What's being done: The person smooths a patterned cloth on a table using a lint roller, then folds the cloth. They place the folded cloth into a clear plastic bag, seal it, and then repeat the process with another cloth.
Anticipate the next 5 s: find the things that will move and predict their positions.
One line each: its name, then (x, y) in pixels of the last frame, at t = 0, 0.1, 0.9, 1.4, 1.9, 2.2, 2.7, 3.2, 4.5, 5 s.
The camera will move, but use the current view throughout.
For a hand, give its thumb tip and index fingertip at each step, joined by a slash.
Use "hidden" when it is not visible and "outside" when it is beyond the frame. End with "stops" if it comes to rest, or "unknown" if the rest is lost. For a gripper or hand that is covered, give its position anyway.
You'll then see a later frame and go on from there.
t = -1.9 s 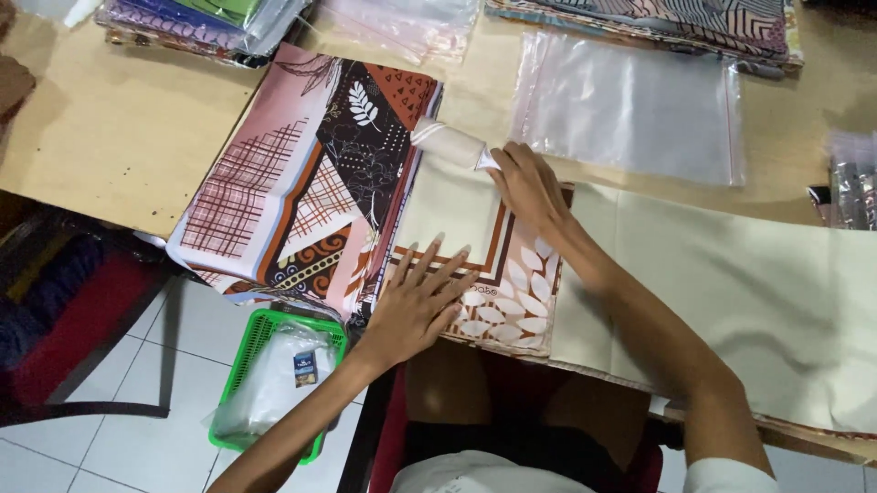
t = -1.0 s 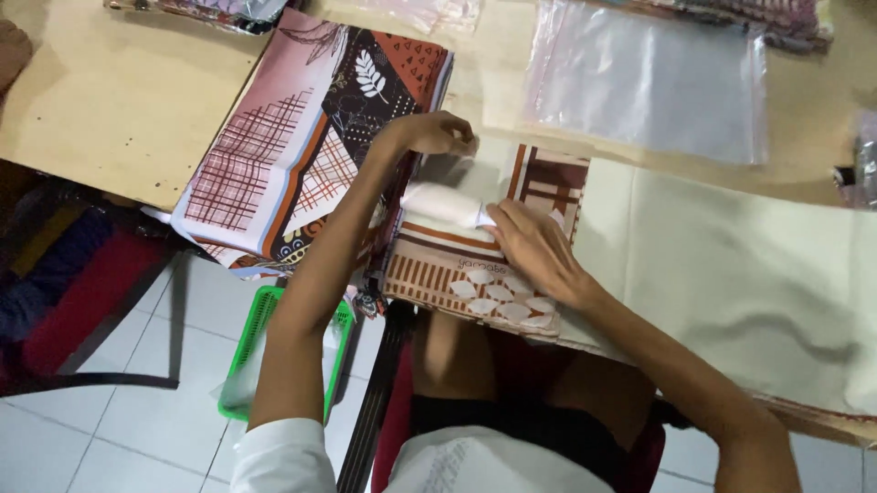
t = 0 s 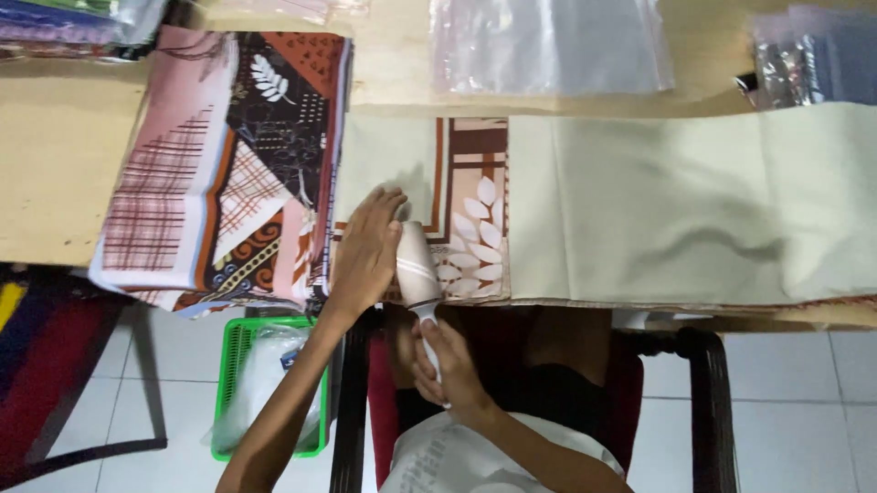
lint roller with white handle: (418, 278) (461, 271) (586, 273) (508, 265) (694, 283) (601, 284) (687, 236) (595, 155) (613, 151) (528, 204)
left hand: (396, 223)/(405, 199) (408, 231)/(409, 197) (485, 248)/(485, 199) (487, 247)/(487, 198) (487, 247)/(487, 199) (490, 249)/(489, 199) (500, 208)/(500, 163) (500, 141)/(504, 98) (497, 143)/(492, 126) (498, 142)/(494, 123)
right hand: (428, 322)/(417, 337) (467, 320)/(455, 333) (584, 322)/(570, 329) (521, 315)/(510, 327) (673, 329)/(644, 334) (607, 358)/(615, 335) (685, 292)/(680, 280) (596, 210)/(583, 203) (616, 210)/(604, 198) (547, 256)/(536, 247)

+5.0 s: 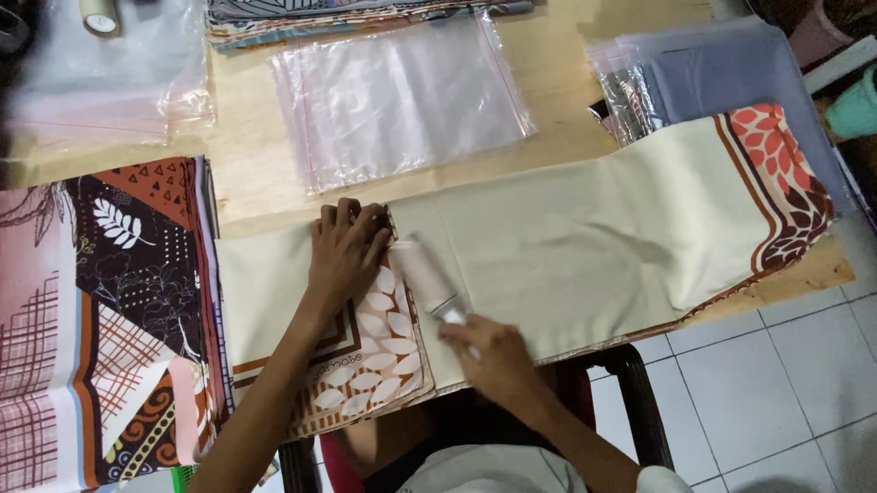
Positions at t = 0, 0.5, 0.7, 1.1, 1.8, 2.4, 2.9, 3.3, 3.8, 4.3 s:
lint roller with white handle: (430, 285) (604, 227) (434, 300) (617, 244) (540, 318) (471, 343) (490, 341) (633, 309) (501, 353) (555, 291)
left hand: (385, 231)/(377, 211) (385, 231)/(379, 215) (387, 234)/(380, 216) (386, 233)/(379, 215) (400, 341)/(388, 291) (403, 347)/(393, 295) (405, 347)/(395, 296) (405, 349)/(395, 296) (405, 349)/(394, 296) (398, 306)/(386, 277)
right hand: (461, 333)/(449, 327) (588, 287)/(574, 281) (459, 353)/(441, 355) (604, 296)/(593, 291) (543, 379)/(533, 370) (493, 405)/(480, 403) (505, 407)/(493, 403) (621, 362)/(609, 350) (518, 412)/(507, 406) (564, 356)/(545, 347)

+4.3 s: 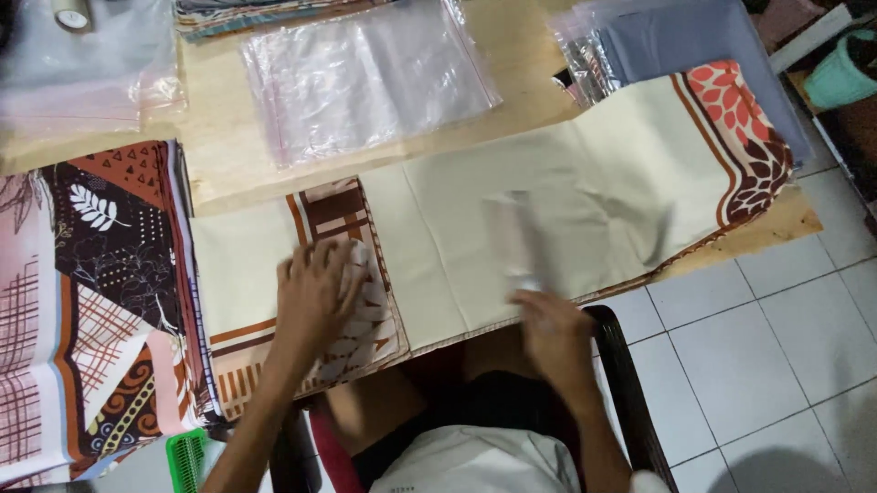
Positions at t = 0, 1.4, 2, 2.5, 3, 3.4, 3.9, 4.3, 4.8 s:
lint roller with white handle: (518, 249) (584, 196) (474, 165) (384, 211) (553, 148) (469, 181) (460, 207) (576, 165) (431, 194)
left hand: (367, 274)/(355, 247) (361, 206)/(353, 208) (339, 201)/(342, 184) stops
right hand: (529, 312)/(511, 304) (581, 249)/(565, 245) (482, 214)/(472, 209) (416, 255)/(403, 251) (546, 199)/(533, 198) (486, 227)/(473, 220) (474, 255)/(459, 249) (574, 214)/(559, 210) (453, 239)/(441, 232)

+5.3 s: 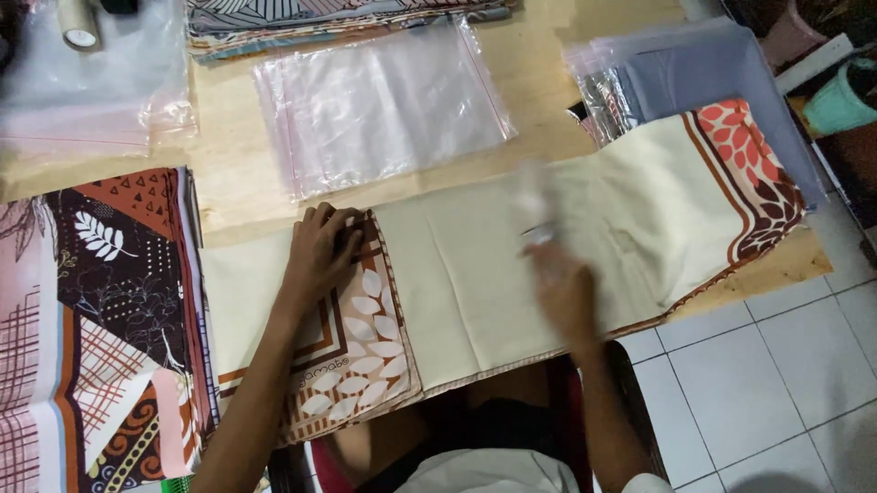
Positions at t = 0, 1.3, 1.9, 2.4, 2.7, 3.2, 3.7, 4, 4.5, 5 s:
lint roller with white handle: (534, 208) (606, 238) (586, 290) (436, 362) (612, 301) (478, 341) (528, 331) (586, 317) (516, 333) (615, 283)
right hand: (534, 264)/(520, 254) (599, 292)/(586, 284) (587, 342)/(574, 331) (461, 423)/(452, 421) (605, 358)/(587, 349) (500, 400)/(491, 393) (534, 394)/(526, 390) (591, 373)/(576, 367) (539, 387)/(524, 381) (600, 337)/(582, 325)

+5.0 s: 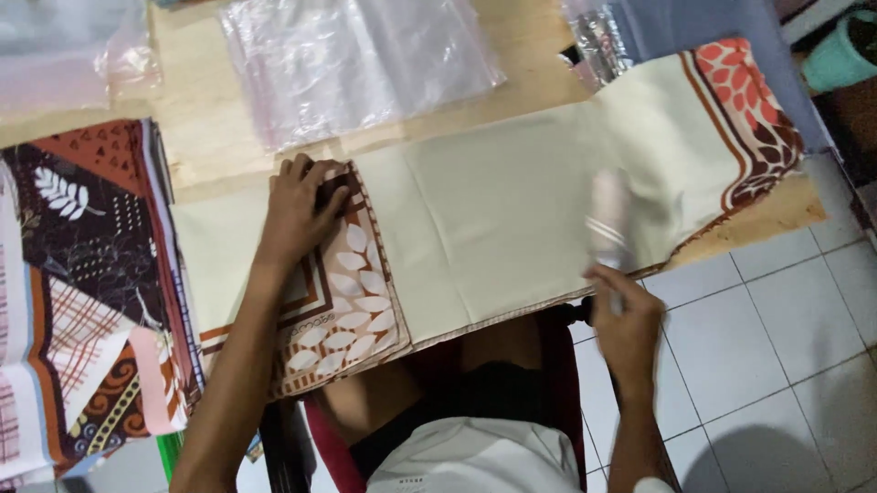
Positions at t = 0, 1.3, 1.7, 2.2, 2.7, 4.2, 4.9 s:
lint roller with white handle: (608, 229) (553, 132) (417, 214) (555, 164) (570, 183) (357, 213) (359, 210)
left hand: (345, 189)/(340, 169) (346, 188)/(342, 168) (345, 188)/(341, 168) (347, 186)/(341, 167) (346, 188)/(341, 167) (422, 354)/(437, 303) (419, 353)/(441, 307)
right hand: (592, 285)/(574, 273) (551, 182)/(540, 177) (447, 264)/(432, 259) (545, 218)/(538, 213) (565, 235)/(555, 227) (401, 211)/(397, 193) (403, 207)/(396, 189)

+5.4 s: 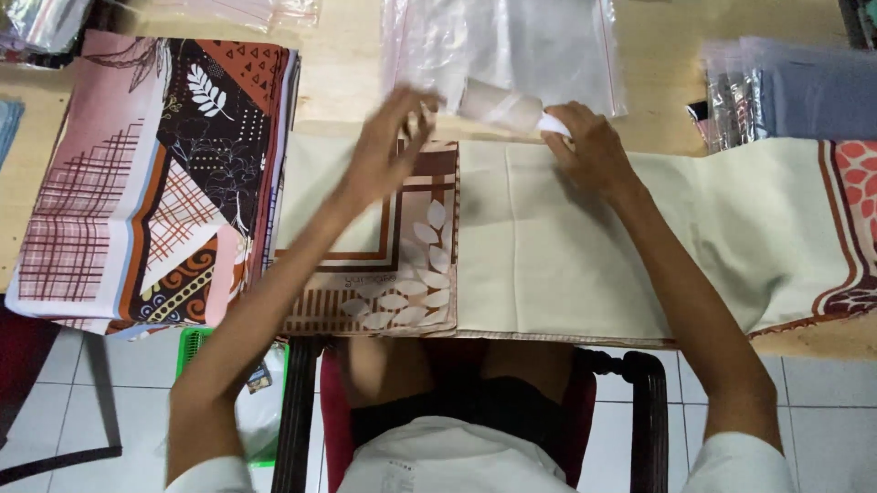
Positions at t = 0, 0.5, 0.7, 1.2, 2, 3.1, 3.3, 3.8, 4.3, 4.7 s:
lint roller with white handle: (510, 111) (508, 160) (505, 184) (511, 339) (326, 158) (341, 160) (327, 177) (327, 314) (337, 299) (406, 303)
left hand: (435, 138)/(446, 110) (473, 125)/(480, 139) (475, 147)/(481, 149) (470, 143)/(477, 141) (369, 305)/(370, 254) (297, 161)/(302, 162) (334, 142)/(337, 153) (326, 170)/(343, 158) (271, 230)/(301, 214) (346, 269)/(346, 239)
right hand: (545, 136)/(545, 114) (549, 175)/(543, 156) (545, 197)/(543, 180) (557, 345)/(551, 325) (372, 171)/(366, 156) (371, 170)/(369, 156) (375, 191)/(367, 172) (398, 308)/(374, 300) (355, 365)/(346, 366) (419, 355)/(402, 371)

